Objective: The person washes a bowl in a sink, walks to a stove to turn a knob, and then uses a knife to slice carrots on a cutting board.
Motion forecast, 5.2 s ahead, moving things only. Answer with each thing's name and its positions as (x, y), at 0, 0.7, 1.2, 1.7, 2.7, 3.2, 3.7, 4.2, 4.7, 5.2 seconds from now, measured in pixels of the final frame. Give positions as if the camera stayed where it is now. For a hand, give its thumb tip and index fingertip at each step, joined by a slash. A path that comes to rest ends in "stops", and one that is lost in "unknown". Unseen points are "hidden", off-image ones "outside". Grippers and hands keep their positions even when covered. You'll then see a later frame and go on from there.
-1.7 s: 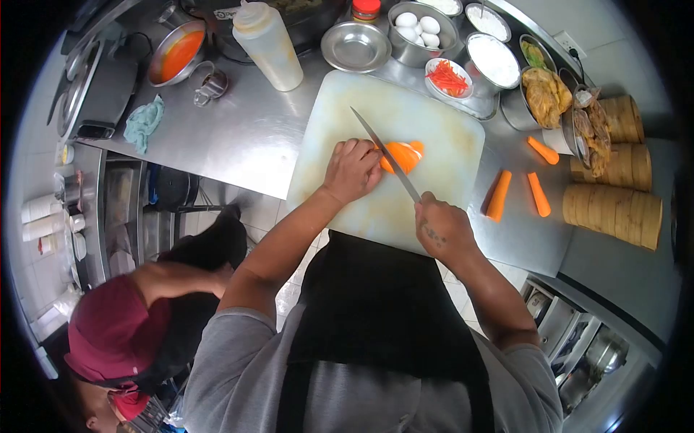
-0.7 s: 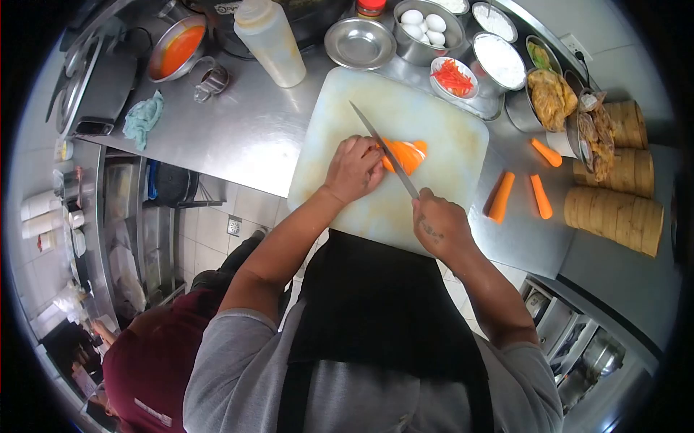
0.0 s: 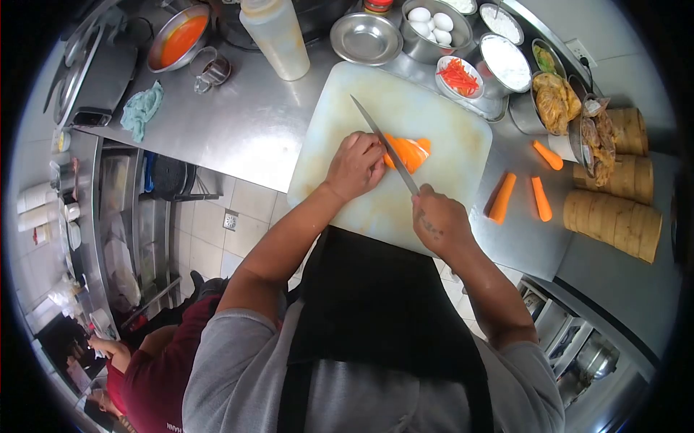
chef's knife with yellow handle: (399, 166) (399, 169) (386, 148) (389, 157) (388, 153) (383, 146) (391, 162) (381, 147) (376, 143) (384, 155)
left hand: (379, 157)/(383, 149) (378, 156)/(382, 148) (377, 154)/(380, 144) (377, 154)/(380, 144) (375, 152)/(376, 144) (372, 150)/(374, 143) stops
right hand: (417, 196)/(424, 200) (415, 201)/(424, 204) (400, 175)/(407, 180) (401, 184)/(410, 189) (404, 182)/(413, 187) (394, 172)/(403, 175) (408, 192)/(416, 195) (394, 171)/(404, 175) (390, 170)/(398, 175) (399, 181)/(408, 186)

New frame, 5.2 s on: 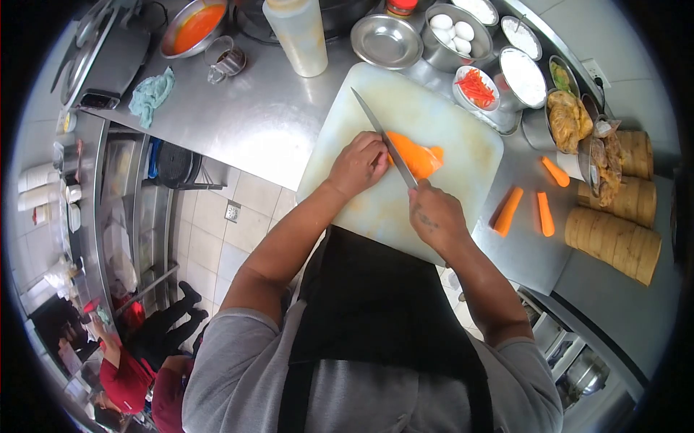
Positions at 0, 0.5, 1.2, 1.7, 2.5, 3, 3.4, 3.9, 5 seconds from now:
chef's knife with yellow handle: (398, 161) (391, 146) (398, 145) (411, 158) (440, 165) (429, 173) (424, 176) (430, 181) (412, 184)
left hand: (384, 152)/(384, 147) (383, 151)/(384, 147) (383, 151)/(383, 147) (387, 156)/(384, 141) (400, 143)/(391, 135) (395, 161)/(391, 138) (395, 163)/(381, 151) (380, 161)/(371, 148) (378, 151)/(376, 146)
right hand: (411, 189)/(419, 194) (401, 171)/(410, 176) (409, 171)/(420, 176) (420, 178)/(426, 182) (441, 187)/(444, 193) (433, 197)/(437, 205) (430, 203)/(434, 206) (435, 207)/(439, 214) (417, 200)/(420, 209)

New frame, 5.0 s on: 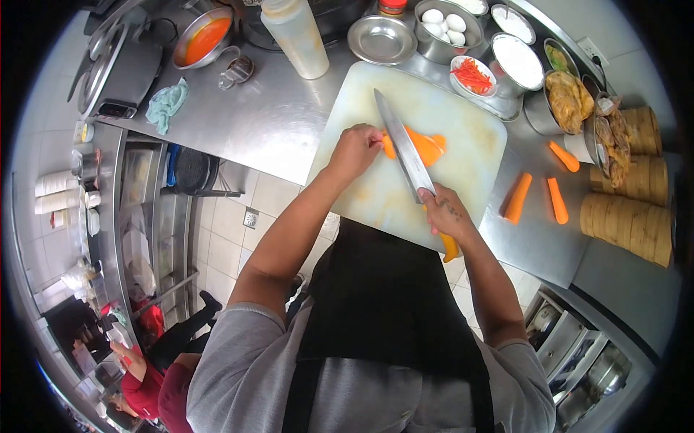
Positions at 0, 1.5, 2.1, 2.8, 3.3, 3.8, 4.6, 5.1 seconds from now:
chef's knife with yellow handle: (414, 171) (409, 159) (403, 155) (401, 152) (453, 136) (481, 151) hidden hidden
left hand: (380, 142)/(378, 137) (382, 139)/(378, 138) (381, 137)/(378, 137) (385, 143)/(378, 139) (417, 168)/(397, 109) (415, 152)/(403, 119) (549, 357)/(551, 355) (560, 358)/(560, 356)
right hand: (419, 186)/(425, 197) (417, 176)/(421, 185) (408, 172)/(414, 182) (409, 168)/(416, 175) (460, 163)/(472, 154) (478, 195)/(487, 181) (543, 381)/(543, 379) (525, 372)/(522, 372)

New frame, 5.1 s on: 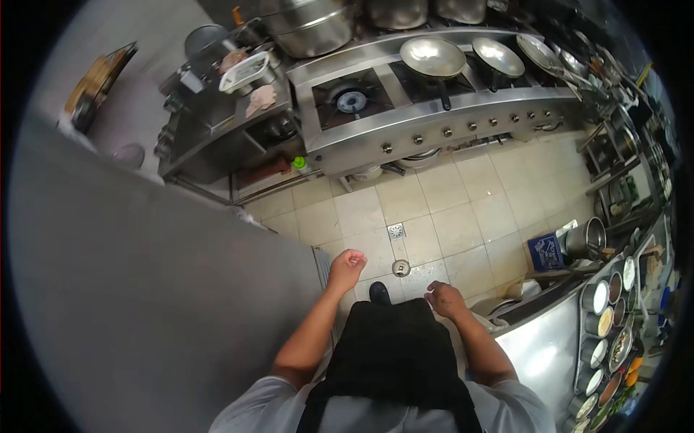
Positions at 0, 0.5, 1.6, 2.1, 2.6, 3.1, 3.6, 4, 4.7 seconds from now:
left hand: (365, 255)/(362, 253) (407, 149)/(411, 157) (413, 137)/(415, 139) stops
right hand: (427, 293)/(431, 288) (449, 270)/(449, 273) (457, 273)/(455, 277) stops

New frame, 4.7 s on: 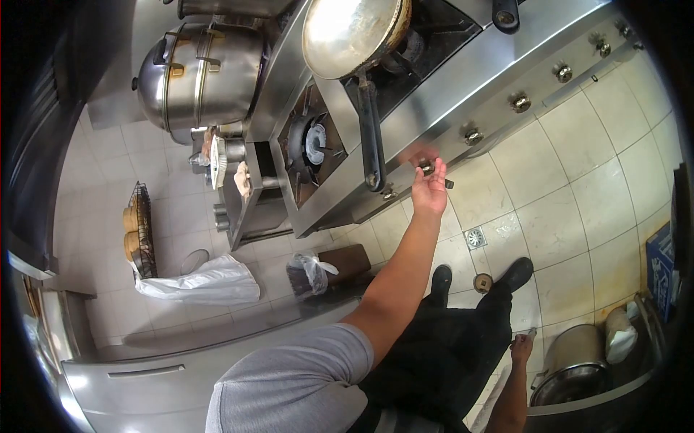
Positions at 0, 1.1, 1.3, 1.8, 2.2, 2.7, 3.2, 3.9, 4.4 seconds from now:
metal stove knob: (427, 168) (428, 169) (428, 169) (427, 168) (428, 169) (427, 168) (427, 168) (406, 185) (406, 185)
left hand: (416, 165)/(426, 159) (419, 162)/(425, 164) (420, 162)/(425, 166) (418, 163)/(425, 165) (419, 162)/(426, 164) (420, 162)/(426, 164) (420, 161)/(426, 165) (383, 184)/(419, 186) (473, 272)/(477, 269)
right hand: (518, 332)/(517, 334) (519, 331)/(519, 333) (519, 331)/(519, 333) (519, 333)/(519, 335) (520, 332)/(519, 334) (520, 333)/(520, 334) (520, 334)/(520, 335) (531, 342)/(530, 343) (500, 385)/(498, 384)

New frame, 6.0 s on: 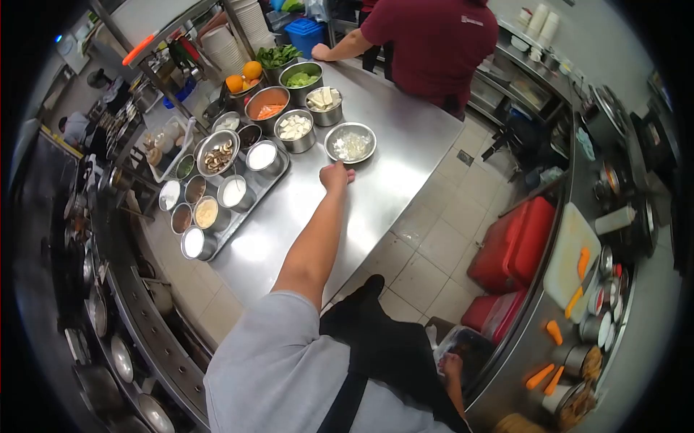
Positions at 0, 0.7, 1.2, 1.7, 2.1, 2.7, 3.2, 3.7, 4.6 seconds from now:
shallow steel bowl with white residue: (350, 143) (255, 206) (174, 424) outside outside outside outside hidden hidden
left hand: (342, 158)/(338, 161) (248, 224)/(245, 226) (192, 422)/(193, 424) outside outside outside outside outside (472, 326)/(473, 313)
right hand: (444, 352)/(441, 356) (430, 268)/(431, 272) (252, 388)/(257, 383) outside outside outside outside outside (452, 397)/(457, 398)

